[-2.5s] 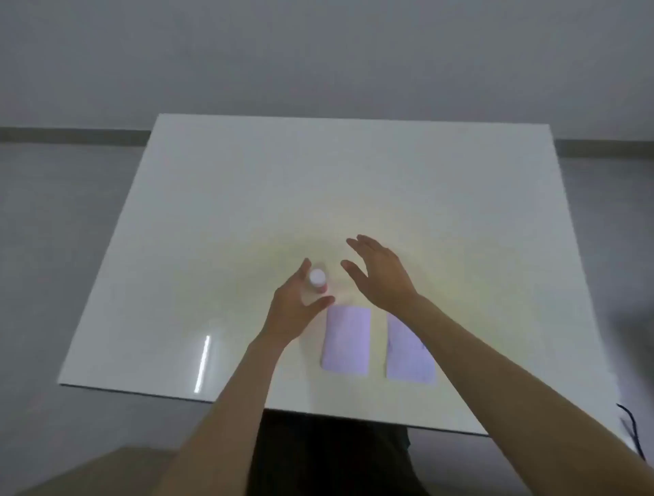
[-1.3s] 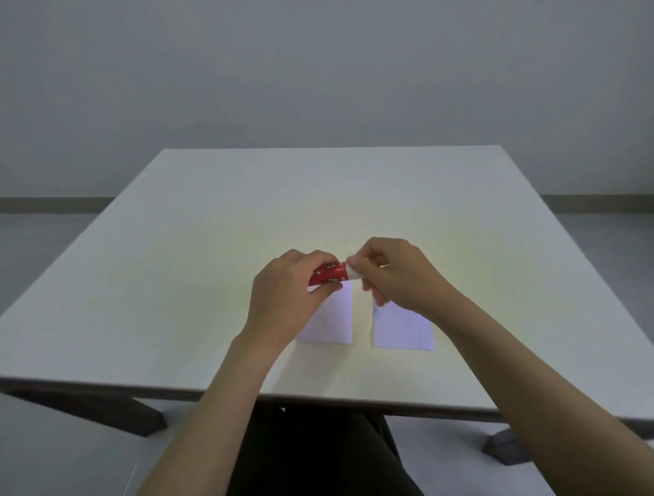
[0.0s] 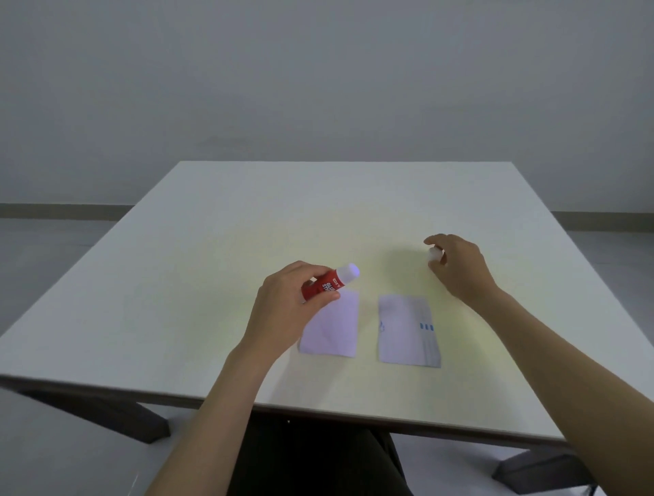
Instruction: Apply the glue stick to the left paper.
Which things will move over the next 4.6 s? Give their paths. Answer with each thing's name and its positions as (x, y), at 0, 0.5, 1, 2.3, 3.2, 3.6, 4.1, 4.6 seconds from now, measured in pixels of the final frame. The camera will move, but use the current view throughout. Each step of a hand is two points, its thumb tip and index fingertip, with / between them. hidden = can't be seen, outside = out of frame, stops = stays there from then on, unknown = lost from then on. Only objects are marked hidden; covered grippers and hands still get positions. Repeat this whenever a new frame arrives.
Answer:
red glue stick: (325, 283) (327, 249) (322, 246) (361, 283) (351, 294) (350, 319) (365, 328) (367, 332)
left hand: (335, 292)/(334, 276) (340, 247)/(328, 239) (327, 241)/(316, 240) (324, 338)/(327, 280) (320, 350)/(327, 285) stops
right hand: (437, 257)/(427, 244) (328, 293)/(350, 248) (350, 258)/(339, 268) (362, 274)/(361, 281) (357, 300)/(344, 293) (354, 326)/(337, 319) (368, 333)/(351, 325) (375, 340)/(356, 336)

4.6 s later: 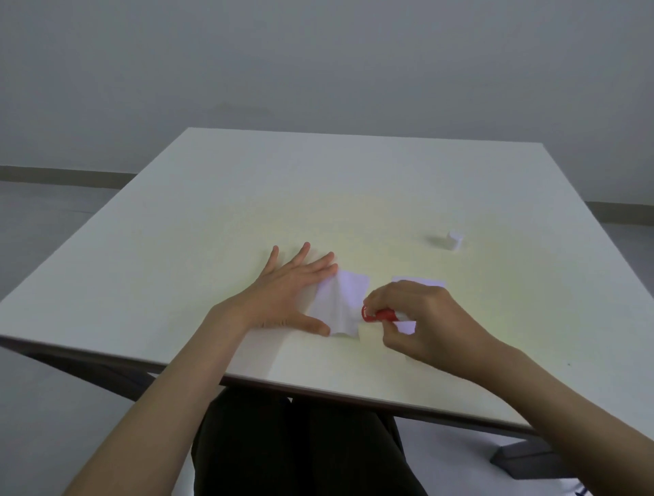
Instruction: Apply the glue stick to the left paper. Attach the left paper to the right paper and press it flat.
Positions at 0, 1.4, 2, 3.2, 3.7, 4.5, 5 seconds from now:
red glue stick: (382, 314) (367, 320) (400, 260) (341, 243) (295, 228) stops
plain pale purple paper: (339, 303) (339, 303) (339, 303) (339, 303) (339, 303) (337, 295) (370, 269)
left hand: (331, 330)/(338, 261) (332, 331)/(339, 261) (331, 331)/(337, 262) (337, 237)/(334, 224) (297, 219)/(296, 211) (277, 222)/(232, 190) (319, 263)/(326, 278)
right hand: (390, 322)/(370, 318) (376, 325)/(353, 322) (418, 257)/(401, 253) (394, 278)/(378, 264) (347, 341)/(355, 326) (357, 357)/(349, 361) (387, 265)/(379, 271)

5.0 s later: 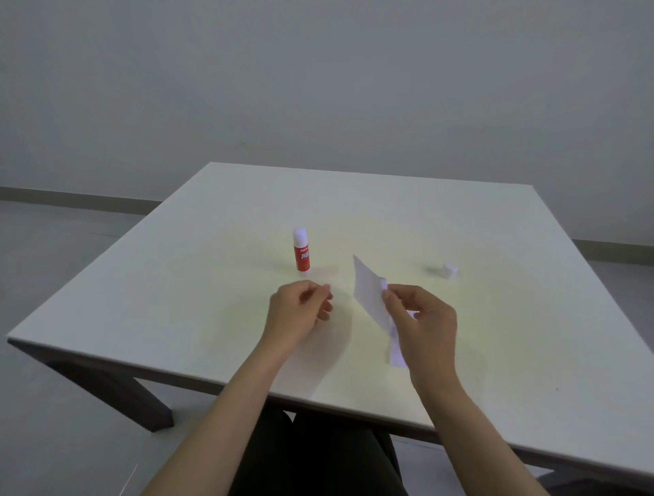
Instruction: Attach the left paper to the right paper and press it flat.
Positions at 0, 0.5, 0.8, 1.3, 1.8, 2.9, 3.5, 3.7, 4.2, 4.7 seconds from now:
plain pale purple paper: (371, 292) (390, 285) (391, 275) (411, 276) (425, 318) (420, 337) stops
left hand: (324, 286)/(331, 300) (369, 290)/(360, 281) (368, 276)/(358, 265) (384, 273)/(379, 259) (401, 309)/(402, 293) (396, 324)/(401, 298) (410, 353)/(413, 305) (410, 356)/(413, 306) (410, 357)/(409, 304) (410, 357)/(408, 300)
right hand: (385, 288)/(379, 293) (418, 303)/(408, 300) (424, 289)/(420, 295) (454, 302)/(441, 308) (453, 321)/(459, 299) (450, 341)/(445, 332) (441, 379)/(421, 360) (441, 386)/(421, 360) (445, 372)/(430, 350) (442, 336)/(430, 309)

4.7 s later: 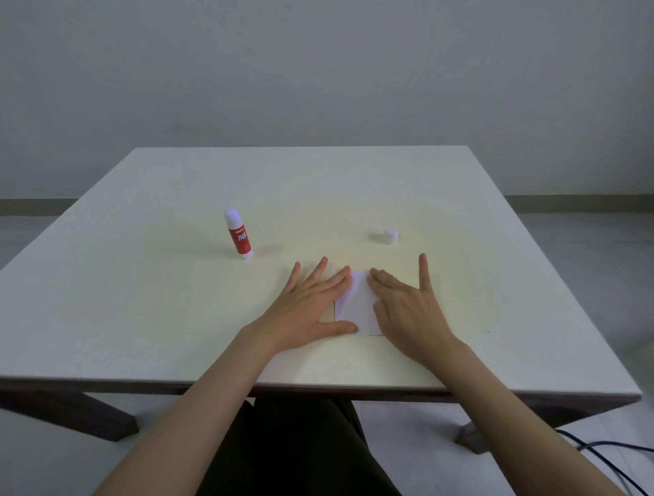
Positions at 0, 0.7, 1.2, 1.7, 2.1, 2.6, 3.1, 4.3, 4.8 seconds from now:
plain pale purple paper: (360, 303) (360, 303) (360, 303) (360, 303) (360, 303) (360, 303) (360, 303) (360, 303) (342, 300)
left hand: (356, 324)/(352, 269) (357, 328)/(349, 267) (358, 333)/(351, 266) (358, 333)/(349, 264) (358, 334)/(347, 264) (357, 332)/(346, 264) (356, 332)/(347, 265) (356, 333)/(346, 266) (338, 327)/(330, 265)
right hand: (385, 299)/(374, 276) (389, 306)/(376, 284) (375, 304)/(356, 291) (369, 312)/(342, 302) (374, 332)/(345, 325) (394, 342)/(361, 325) (407, 325)/(377, 306) (423, 359)/(391, 349) (364, 316)/(346, 289)

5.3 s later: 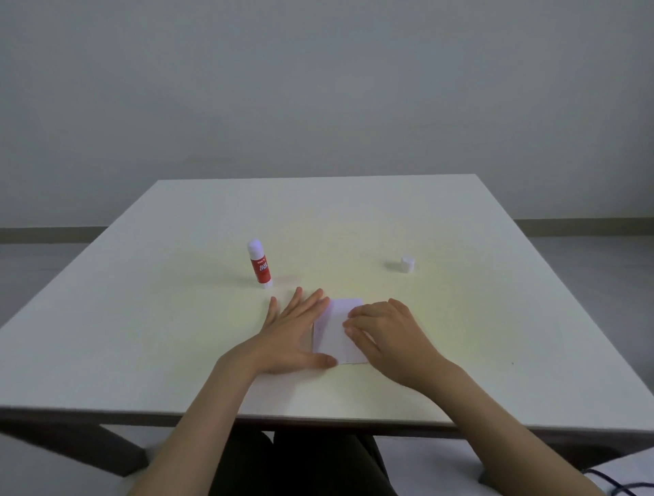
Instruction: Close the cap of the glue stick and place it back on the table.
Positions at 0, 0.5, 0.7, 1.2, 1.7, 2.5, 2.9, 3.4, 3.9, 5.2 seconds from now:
red glue stick: (260, 264) (260, 264) (273, 264) (328, 274) (333, 281) (321, 283) (320, 288) (311, 266) (313, 275) (332, 295)
white glue stick cap: (407, 264) (407, 264) (407, 264) (407, 264) (407, 264) (407, 264) (407, 264) (387, 264) (360, 264) (357, 286)
left hand: (336, 356)/(327, 293) (271, 265)/(258, 256) (276, 260)/(278, 280) (329, 274)/(338, 264) (335, 275)/(343, 264) (325, 280)/(326, 265) (321, 278)/(328, 268) (320, 263)/(320, 249) (336, 273)/(339, 261) (351, 301)/(360, 285)
right hand: (350, 322)/(348, 330) (347, 306)/(333, 292) (336, 298)/(320, 273) (338, 305)/(330, 303) (340, 317)/(326, 323) (321, 317)/(348, 323) (324, 324)/(314, 336) (360, 283)/(371, 244) (355, 276)/(353, 259) (350, 258)/(371, 289)

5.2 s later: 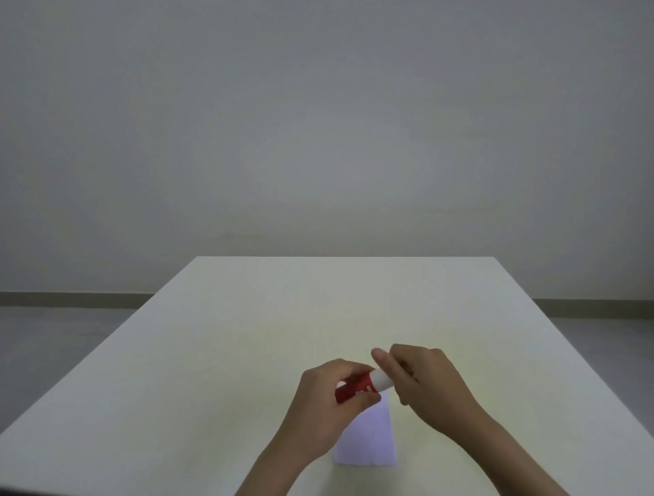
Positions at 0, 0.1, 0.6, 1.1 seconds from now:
red glue stick: (356, 388) (354, 384) (286, 332) (285, 340)
white glue stick cap: (381, 379) (371, 368) (281, 313) (281, 322)
left hand: (375, 394)/(384, 378) (369, 387)/(374, 375) (281, 322)/(287, 336) (284, 335)/(285, 338)
right hand: (374, 349)/(395, 382) (382, 346)/(389, 383) (384, 404)/(379, 400) (380, 403)/(375, 398)

